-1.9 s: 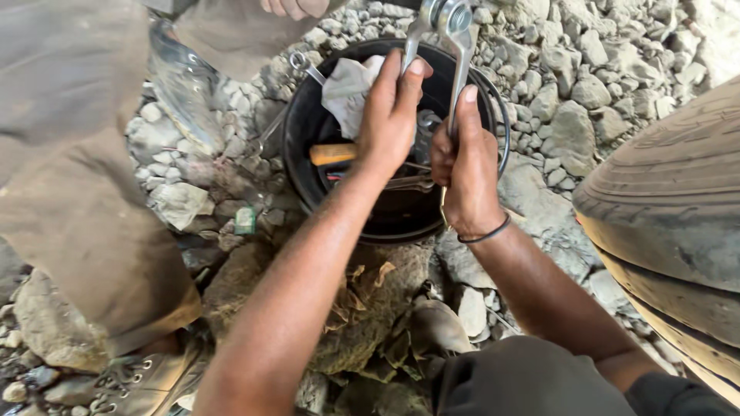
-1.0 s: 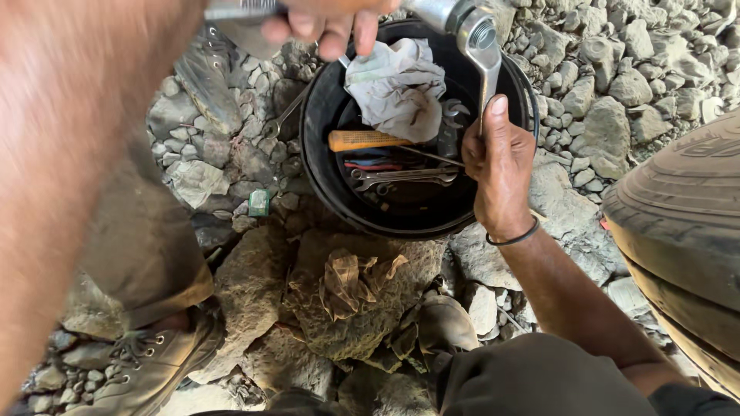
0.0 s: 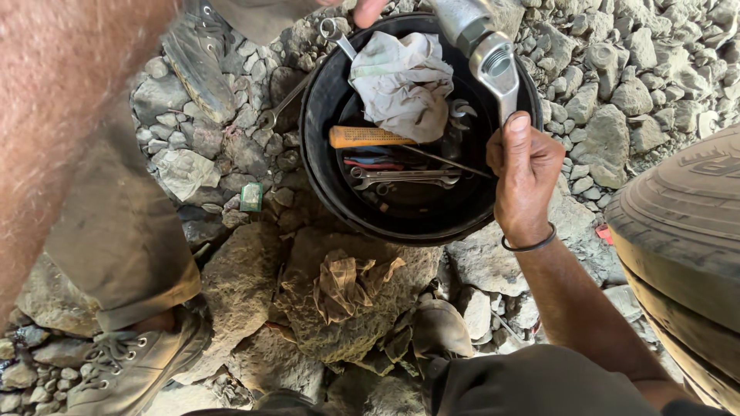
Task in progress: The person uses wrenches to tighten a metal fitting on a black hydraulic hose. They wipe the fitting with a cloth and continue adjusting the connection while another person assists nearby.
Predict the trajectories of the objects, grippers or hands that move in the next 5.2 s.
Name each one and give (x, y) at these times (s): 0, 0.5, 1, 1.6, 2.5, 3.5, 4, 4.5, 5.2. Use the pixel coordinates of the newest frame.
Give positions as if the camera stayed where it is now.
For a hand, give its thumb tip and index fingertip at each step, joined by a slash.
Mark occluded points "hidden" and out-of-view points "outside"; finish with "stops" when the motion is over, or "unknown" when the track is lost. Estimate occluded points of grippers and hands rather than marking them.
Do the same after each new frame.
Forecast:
large silver combination wrench: (405, 15) (406, 29) (418, 21) (425, 18) hidden (466, 62) (418, 33) (425, 28) (437, 21)
silver combination wrench: (508, 109) (503, 111) (510, 105) (513, 104) (518, 119) (529, 96) (532, 102) (524, 102) (522, 122)
black hydraulic hose with metal fitting: hidden hidden hidden hidden hidden outside (494, 4) hidden hidden
right hand: (524, 118)/(502, 165) (522, 120)/(500, 167) (525, 116)/(501, 163) (528, 117)/(507, 164) (544, 105)/(528, 156) (551, 104)/(505, 152) (547, 110)/(510, 157) (540, 116)/(509, 163) (535, 145)/(500, 185)

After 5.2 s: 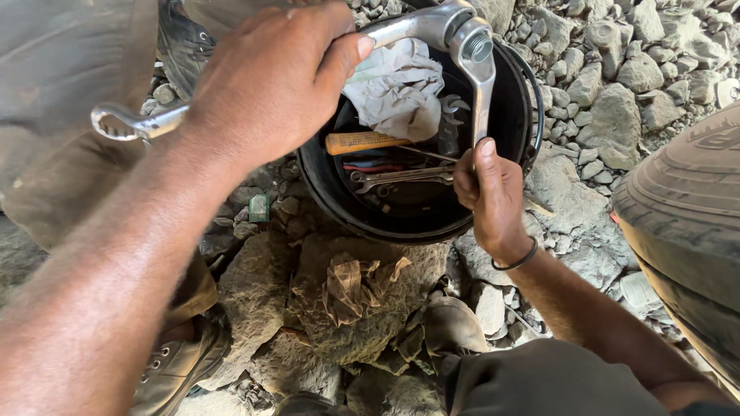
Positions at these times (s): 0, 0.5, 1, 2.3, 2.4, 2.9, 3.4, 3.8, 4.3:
large silver combination wrench: (372, 37) hidden hidden (353, 39) (345, 22) (350, 61) (343, 81) (363, 99) (371, 106)
silver combination wrench: (481, 121) (496, 110) (484, 116) (509, 96) (520, 91) (526, 69) (517, 82) (506, 95) (534, 84)
left hand: (358, 47)/(338, 58) (301, 106)/(277, 141) (431, 85)/(423, 108) (348, 72)/(332, 114) (348, 52)/(320, 107) (345, 86)/(317, 133) (344, 108)/(324, 142) (363, 120)/(349, 134) (369, 125)/(358, 139)
right hand: (493, 142)/(469, 184) (513, 125)/(498, 179) (509, 115)/(478, 175) (528, 109)/(503, 158) (536, 106)/(508, 155) (548, 82)/(528, 140) (540, 91)/(524, 149) (524, 119)/(504, 175) (545, 97)/(528, 135)

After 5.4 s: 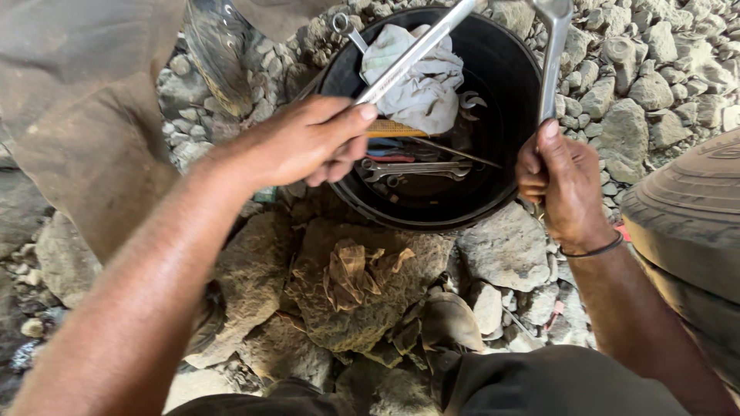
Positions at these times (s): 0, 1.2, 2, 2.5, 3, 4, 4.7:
large silver combination wrench: (382, 86) (425, 111) (439, 94) (393, 86) outside (366, 54) (358, 39)
silver combination wrench: (547, 104) (515, 116) (522, 91) (527, 90) (519, 97) (520, 98) (525, 109)
black hydraulic hose with metal fitting: hidden hidden outside (466, 0) outside outside hidden
left hand: (360, 119)/(343, 160) (454, 93)/(441, 119) (440, 115)/(444, 119) (397, 107)/(393, 112) (345, 21)/outside (361, 68)/(348, 69) (351, 59)/(329, 80)
right hand: (555, 127)/(537, 174) (536, 122)/(508, 175) (538, 101)/(506, 146) (546, 98)/(517, 143) (538, 105)/(511, 149) (541, 106)/(514, 144) (543, 130)/(527, 173)

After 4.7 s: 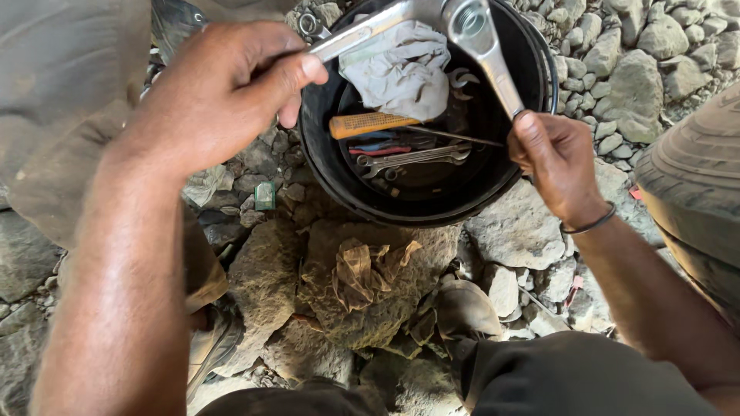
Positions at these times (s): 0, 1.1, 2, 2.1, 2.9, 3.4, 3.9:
large silver combination wrench: (321, 52) hidden (399, 60) (388, 61) (361, 55) (360, 58) (373, 65)
silver combination wrench: (509, 98) hidden (491, 76) (496, 74) (505, 78) (499, 85) (504, 86)
left hand: (316, 74)/(301, 96) (304, 154)/(293, 163) (397, 74)/(409, 99) (389, 78)/(391, 92) (345, 77)/(337, 100) (353, 71)/(346, 92) (369, 80)/(361, 93)
right hand: (528, 119)/(520, 163) (551, 96)/(551, 145) (509, 78)/(494, 122) (514, 75)/(502, 120) (519, 78)/(515, 110) (512, 82)/(510, 119) (515, 83)/(512, 117)

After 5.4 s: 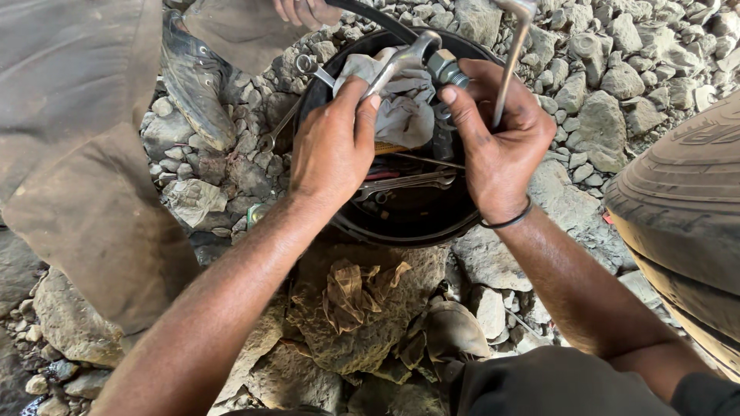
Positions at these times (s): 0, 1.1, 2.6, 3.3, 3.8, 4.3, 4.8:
large silver combination wrench: (375, 89) (391, 98) (375, 63) (373, 65) (372, 68) (363, 68) (336, 89)
silver combination wrench: (506, 81) (511, 80) (486, 104) (487, 94) (481, 103) (475, 120) (492, 100)
black hydraulic hose with metal fitting: (376, 16) (391, 25) outside (365, 0) outside outside outside
left hand: (373, 100)/(370, 94) (391, 105)/(383, 101) (381, 73)/(376, 76) (376, 74)/(370, 83) (378, 77)/(371, 80) (371, 77)/(366, 78) (334, 108)/(322, 126)
right hand: (449, 91)/(467, 67) (457, 88)/(470, 66) (494, 122)/(470, 137) (497, 104)/(482, 118) (496, 111)/(475, 129) (491, 150)/(473, 185) (507, 127)/(497, 167)

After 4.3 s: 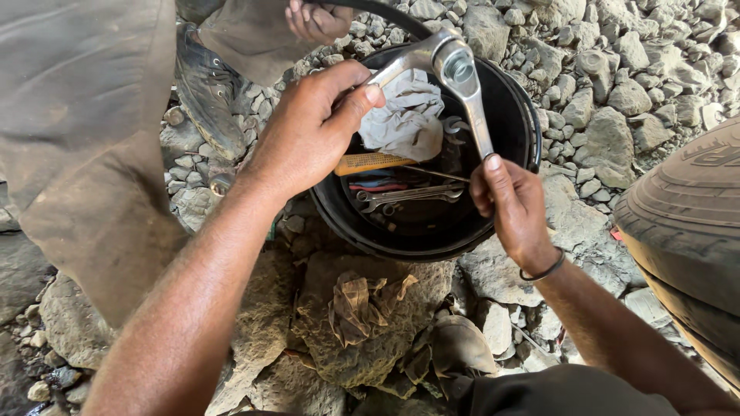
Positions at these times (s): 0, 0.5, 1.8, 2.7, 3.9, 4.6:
large silver combination wrench: (376, 82) (347, 101) hidden (395, 152) (422, 128) (393, 132)
silver combination wrench: (481, 133) (497, 114) hidden (506, 150) (507, 46) (523, 47)
black hydraulic hose with metal fitting: (382, 10) (419, 8) hidden hidden hidden (404, 18)
left hand: (383, 91)/(378, 91) (345, 119)/(332, 136) (311, 189)/(280, 218) (416, 141)/(401, 143) (418, 165)/(425, 159) (394, 150)/(388, 158)
right hand: (496, 162)/(478, 196) (513, 141)/(501, 179) (548, 149)/(548, 183) (521, 156)/(500, 200) (520, 64)/(498, 113) (535, 63)/(524, 110)

